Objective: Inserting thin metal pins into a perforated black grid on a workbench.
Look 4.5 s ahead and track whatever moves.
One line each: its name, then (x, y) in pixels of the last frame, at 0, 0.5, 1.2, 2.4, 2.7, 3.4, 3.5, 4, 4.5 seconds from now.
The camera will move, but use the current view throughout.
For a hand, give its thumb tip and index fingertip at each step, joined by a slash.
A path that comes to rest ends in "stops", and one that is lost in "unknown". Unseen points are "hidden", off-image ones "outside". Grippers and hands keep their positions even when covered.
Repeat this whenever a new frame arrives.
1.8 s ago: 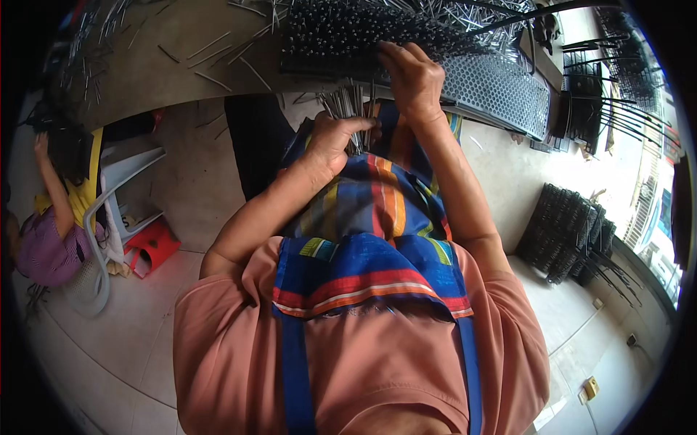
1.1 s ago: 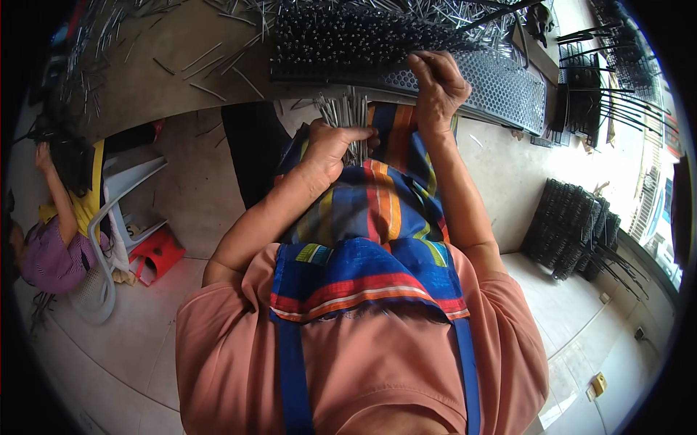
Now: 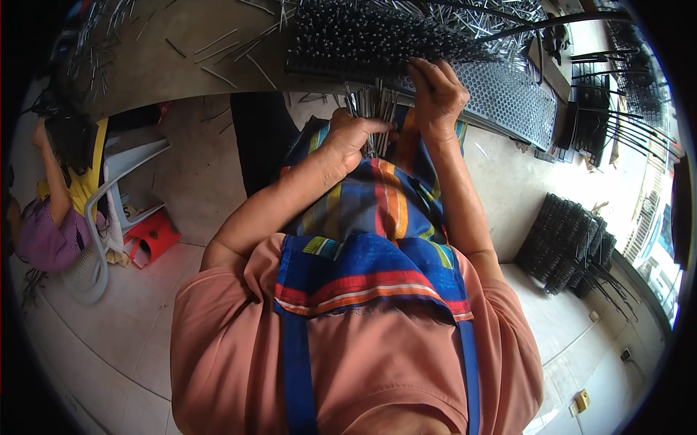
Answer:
bundle of thin metal pins: (372, 110) (364, 110) (361, 126) (366, 113) (366, 113) (345, 126) (346, 136) (338, 122) (339, 115)
left hand: (391, 127)/(392, 114) (385, 122)/(388, 108) (376, 145)/(379, 131) (381, 132)/(386, 119) (381, 131)/(385, 119) (364, 140)/(365, 131) (363, 153)/(364, 143) (357, 134)/(360, 131) (359, 125)/(362, 126)
right hand: (412, 70)/(416, 61) (417, 95)/(417, 100) (440, 74)/(445, 73) (422, 67)/(431, 49) (433, 78)/(439, 72) (400, 81)/(402, 85) (401, 67)/(404, 66) (386, 65)/(390, 62) (374, 66)/(377, 61)

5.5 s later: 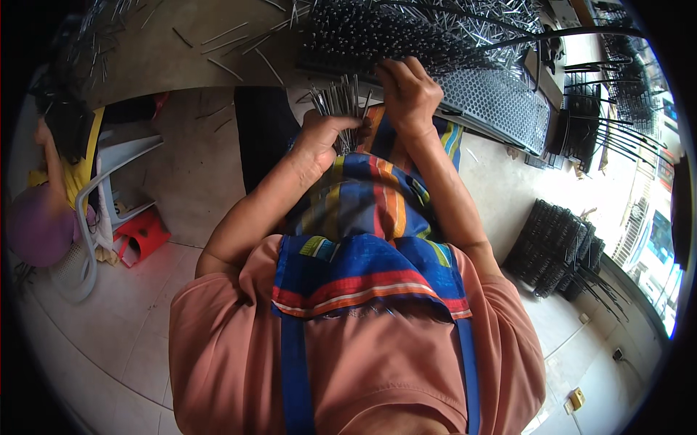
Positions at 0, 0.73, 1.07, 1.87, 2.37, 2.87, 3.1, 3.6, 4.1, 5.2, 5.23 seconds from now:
bundle of thin metal pins: (341, 108) (353, 109) (352, 107) (352, 109) (347, 125) (355, 107) (364, 113) stops
left hand: (359, 119)/(361, 108) (367, 122)/(371, 119) (372, 119)/(371, 120) (369, 124)/(372, 112) (367, 142)/(368, 129) (374, 119)/(377, 113) (382, 129)/(385, 111) (382, 121)/(385, 112) (382, 123)/(384, 116) (385, 128)/(387, 114) (388, 129)/(390, 114)
right hand: (382, 71)/(386, 66) (412, 69)/(419, 66) (396, 68)/(401, 64) (389, 88)/(393, 80) (390, 68)/(395, 66) (402, 81)/(407, 75) (387, 107)/(389, 108) (428, 73)/(433, 73) (428, 75)/(432, 74) (408, 92)/(410, 92) (405, 98)/(406, 100)

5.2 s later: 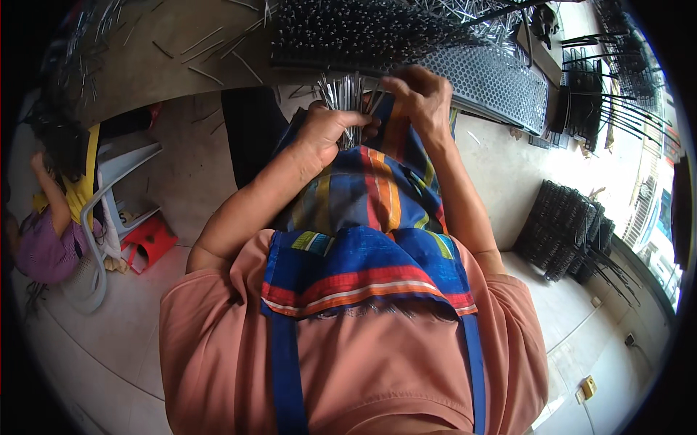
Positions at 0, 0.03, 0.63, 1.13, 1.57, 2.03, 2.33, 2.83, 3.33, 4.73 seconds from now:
bundle of thin metal pins: (344, 101) (346, 101) (352, 103) (360, 103) (362, 101) (360, 99) (357, 99) (356, 99) (359, 105) (374, 104)
left hand: (369, 118)/(371, 103) (371, 119)/(373, 103) (370, 116)/(372, 108) (378, 117)/(380, 110) (380, 116)/(382, 104) (378, 114)/(382, 107) (373, 114)/(375, 103) (375, 114)/(376, 99) (381, 121)/(381, 108) (392, 118)/(395, 107)
right hand: (389, 79)/(391, 78) (387, 85)/(389, 87) (422, 64)/(426, 61) (417, 65)/(422, 62) (411, 60)/(414, 56) (404, 66)/(405, 59) (391, 71)/(395, 60) (396, 65)/(398, 61) (422, 90)/(422, 92) (428, 66)/(432, 61)

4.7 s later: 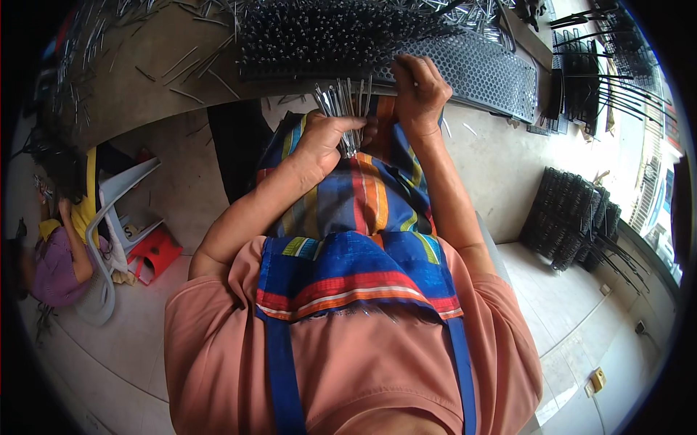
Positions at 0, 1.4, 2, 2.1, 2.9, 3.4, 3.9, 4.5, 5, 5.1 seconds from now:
bundle of thin metal pins: (345, 109) (330, 110) (279, 97) (287, 91) (281, 121) (450, 115) (430, 125) (436, 90) stops
perforated black grid rack: (387, 54) (387, 54) (387, 54) (394, 52) (392, 63) (414, 66) stops
left hand: (364, 121)/(368, 110) (352, 120)/(354, 108) (298, 94)/(293, 82) (304, 88)/(302, 77) (295, 112)/(291, 101) (459, 134)/(469, 119) (444, 136)/(447, 123) (452, 103)/(452, 96) (456, 97)/(455, 92) (456, 98)/(455, 92)
right hand: (396, 64)/(399, 58) (385, 71)/(388, 64) (457, 73)/(475, 64) (515, 86)/(537, 93) (506, 106)/(523, 113) (476, 105)/(476, 112) (505, 78)/(504, 76) (470, 47)/(472, 42) stops

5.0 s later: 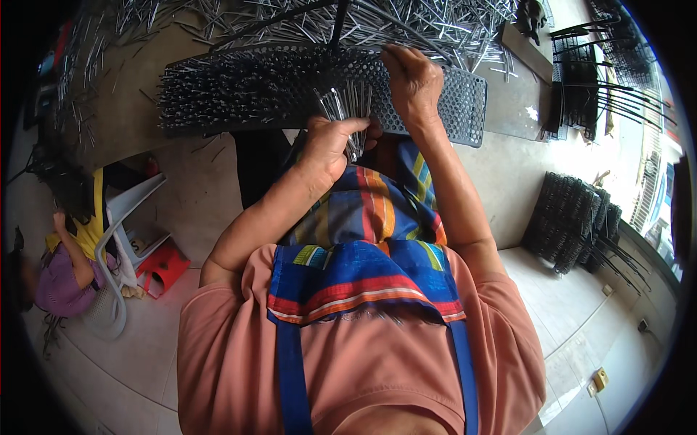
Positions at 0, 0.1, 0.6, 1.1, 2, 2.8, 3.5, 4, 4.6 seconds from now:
bundle of thin metal pins: (347, 110) (348, 110) (346, 110) (348, 108) (345, 107) (353, 107) (359, 109) (359, 106) (356, 145)
left hand: (368, 120)/(370, 113) (368, 121)/(370, 113) (366, 120)/(369, 114) (371, 118)/(372, 109) (367, 117)/(368, 110) (374, 119)/(376, 108) (379, 116)/(383, 112) (379, 112)/(382, 108) (371, 157)/(374, 151)
right hand: (386, 54)/(388, 46) (387, 56)/(388, 50) (393, 50)/(393, 44) (393, 56)/(392, 50) (402, 57)/(401, 50) (431, 64)/(431, 67) (404, 63)/(407, 58) (407, 55)/(408, 49) (399, 78)/(401, 75)

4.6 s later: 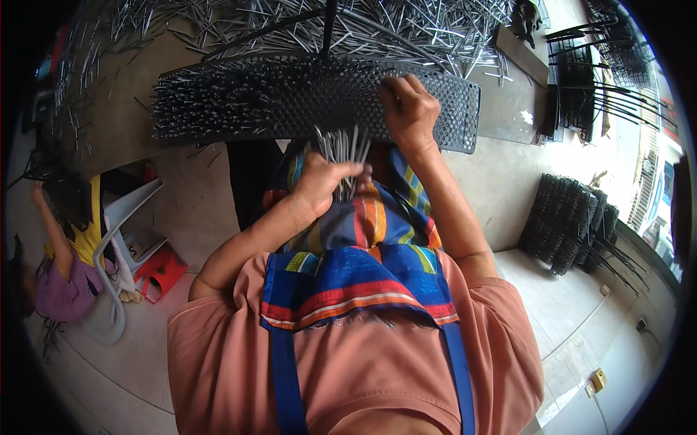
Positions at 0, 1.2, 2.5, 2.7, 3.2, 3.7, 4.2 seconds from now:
bundle of thin metal pins: (343, 154) (339, 128) (326, 149) (325, 135) (333, 128) (328, 123) (330, 123)
left hand: (359, 166)/(361, 160) (360, 135)/(364, 130) (345, 162)/(349, 148) (343, 147)/(346, 135) (353, 141)/(356, 128) (348, 131)/(350, 121) (350, 131)/(354, 123)
right hand: (384, 87)/(387, 83) (382, 85)/(387, 78) (367, 72)/(369, 65) (364, 70)/(367, 60) (357, 109)/(359, 113) (388, 64)/(392, 61) (394, 63)/(396, 58)

